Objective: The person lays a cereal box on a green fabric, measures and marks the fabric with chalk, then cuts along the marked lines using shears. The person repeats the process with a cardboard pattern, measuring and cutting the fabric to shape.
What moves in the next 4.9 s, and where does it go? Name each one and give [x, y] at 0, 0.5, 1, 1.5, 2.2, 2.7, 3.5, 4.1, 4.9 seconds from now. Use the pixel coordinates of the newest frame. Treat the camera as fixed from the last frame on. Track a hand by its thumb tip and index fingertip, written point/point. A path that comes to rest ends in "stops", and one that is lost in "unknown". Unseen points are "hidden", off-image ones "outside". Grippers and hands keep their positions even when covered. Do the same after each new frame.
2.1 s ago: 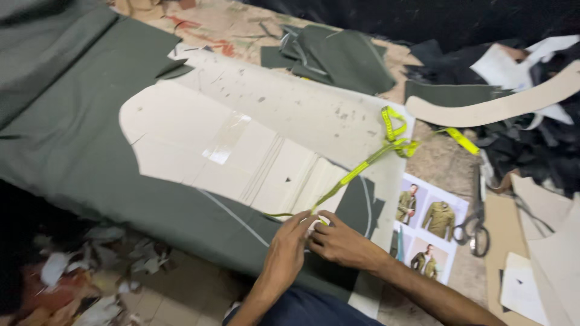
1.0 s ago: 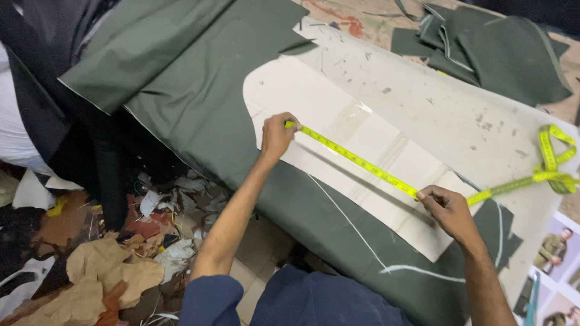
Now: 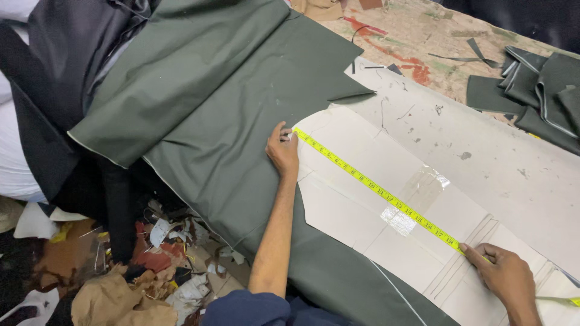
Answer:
yellow measuring tape: [399, 205] [406, 209] [420, 220] [428, 227] stops
left hand: [295, 136]/[285, 124] [295, 137]/[286, 127] [296, 136]/[291, 127] [297, 131]/[293, 124] [294, 132]/[292, 125] [300, 134]/[298, 127] [471, 289]/[500, 274] [471, 289]/[493, 274] [470, 292]/[485, 273]
right hand: [464, 248]/[473, 266] [463, 242]/[471, 257] [492, 259]/[497, 270] [520, 277]/[525, 284] [517, 284]/[525, 289] [518, 293]/[513, 279] [504, 323]/[518, 294] outside outside

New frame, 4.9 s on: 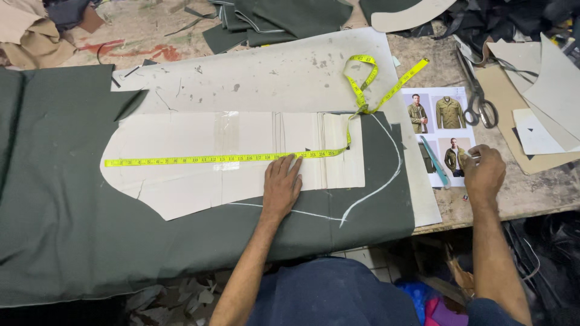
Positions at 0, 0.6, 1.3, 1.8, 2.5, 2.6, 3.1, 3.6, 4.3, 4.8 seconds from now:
yellow measuring tape: [267, 157] [267, 157] [267, 157] [267, 157] [267, 157] [267, 157] [267, 157] [267, 157] [370, 51] [408, 59]
cereal-box cardboard sleeve pattern: [231, 158] [231, 158] [231, 158] [231, 158] [231, 158] [231, 158] [231, 158] [231, 158] [231, 158] [254, 162]
small pale tailor's chalk: [468, 154] [310, 149] [314, 133] [314, 129] [313, 154] [314, 155] [318, 186] [336, 168] [443, 21] [461, 123]
left hand: [300, 178]/[298, 158] [294, 172]/[294, 150] [299, 171]/[298, 146] [299, 169]/[298, 145] [296, 166]/[298, 144] [296, 167]/[298, 145] [297, 170]/[299, 145] [279, 158]/[279, 138] [315, 192]/[306, 164] [316, 181]/[322, 164]
right hand: [465, 156]/[468, 152] [302, 145]/[304, 137] [302, 126]/[305, 118] [303, 119]/[306, 112] [306, 147]/[309, 139] [307, 149]/[310, 141] [310, 179]/[313, 171] [325, 161]/[326, 151] [429, 39]/[436, 29] [458, 126]/[468, 116]

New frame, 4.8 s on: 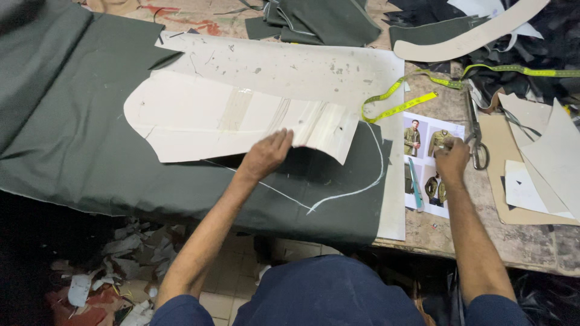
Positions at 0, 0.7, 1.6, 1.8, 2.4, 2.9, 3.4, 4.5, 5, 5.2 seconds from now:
cereal-box cardboard sleeve pattern: [240, 120] [232, 117] [255, 126] [248, 124] [242, 121] [251, 128] [261, 127] [248, 121] [285, 40] [302, 41]
left hand: [283, 143]/[292, 128] [167, 116]/[161, 102] [189, 130]/[180, 118] [187, 128]/[176, 116] [184, 124]/[176, 114] [178, 125]/[168, 115] [150, 115]/[136, 115] [132, 94]/[124, 87] outside outside
right hand: [436, 146]/[448, 138] [367, 158]/[381, 138] [372, 134]/[372, 120] [386, 134]/[383, 114] [329, 155]/[344, 139] [323, 159]/[342, 138] [320, 158]/[338, 138] [199, 79]/[213, 50] [261, 101]/[295, 70] [227, 107]/[252, 84]

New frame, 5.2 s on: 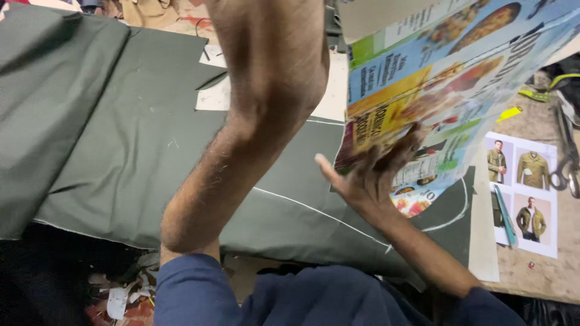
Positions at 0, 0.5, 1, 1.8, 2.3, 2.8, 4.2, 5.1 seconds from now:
cereal-box cardboard sleeve pattern: [440, 95] [528, 46] [515, 74] stops
teal utility knife: [505, 216] [505, 216] [505, 216] [307, 190] [263, 178] [268, 180] [418, 178] [271, 103]
left hand: outside [365, 140]/[360, 111] [444, 278]/[437, 261] [255, 182]/[229, 142] [254, 185]/[228, 145] [248, 186]/[245, 152] [301, 188]/[296, 169] [251, 98]/[246, 93]
right hand: [322, 157]/[382, 147] outside [526, 235]/[529, 224] [311, 197]/[297, 188] [262, 182]/[249, 175] [272, 184]/[261, 179] [422, 184]/[416, 172] [275, 100]/[266, 96]

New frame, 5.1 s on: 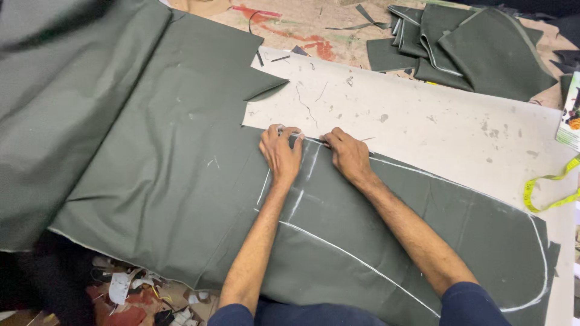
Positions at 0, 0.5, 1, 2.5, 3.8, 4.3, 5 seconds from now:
teal utility knife: [324, 143] [326, 143] [399, 159] [486, 181] [578, 242] [556, 223] outside
left hand: [302, 137]/[297, 131] [302, 137]/[297, 133] [318, 135]/[320, 119] [365, 145]/[368, 143] [522, 266]/[534, 233] [546, 287]/[541, 221] [548, 276]/[554, 237]
right hand: [331, 144]/[322, 138] [340, 155]/[327, 139] [411, 169]/[398, 156] [499, 195]/[485, 178] [571, 244]/[574, 231] [555, 231]/[555, 219] outside

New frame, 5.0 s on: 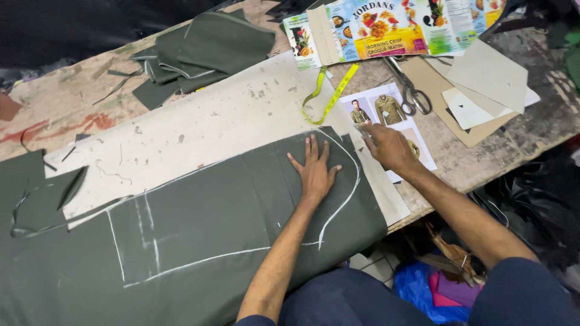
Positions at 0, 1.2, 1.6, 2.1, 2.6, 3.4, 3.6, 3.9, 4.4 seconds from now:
teal utility knife: [364, 132] [358, 161] [359, 158] [358, 155] [353, 152] [356, 174] [351, 186] [348, 193] [347, 192]
left hand: [341, 168]/[325, 141] [339, 141]/[339, 126] [352, 143]/[357, 133] [350, 144]/[356, 139] [354, 139]/[356, 141] [347, 140]/[350, 138] [345, 141]/[349, 139] [346, 141]/[351, 137] [360, 174]/[365, 171]
right hand: [364, 138]/[362, 128] [360, 166]/[359, 157] [364, 163]/[360, 158] [359, 167]/[357, 153] [353, 161]/[354, 152] [354, 182]/[357, 171] [348, 191]/[353, 182] [343, 197]/[350, 189] [342, 192]/[348, 187]

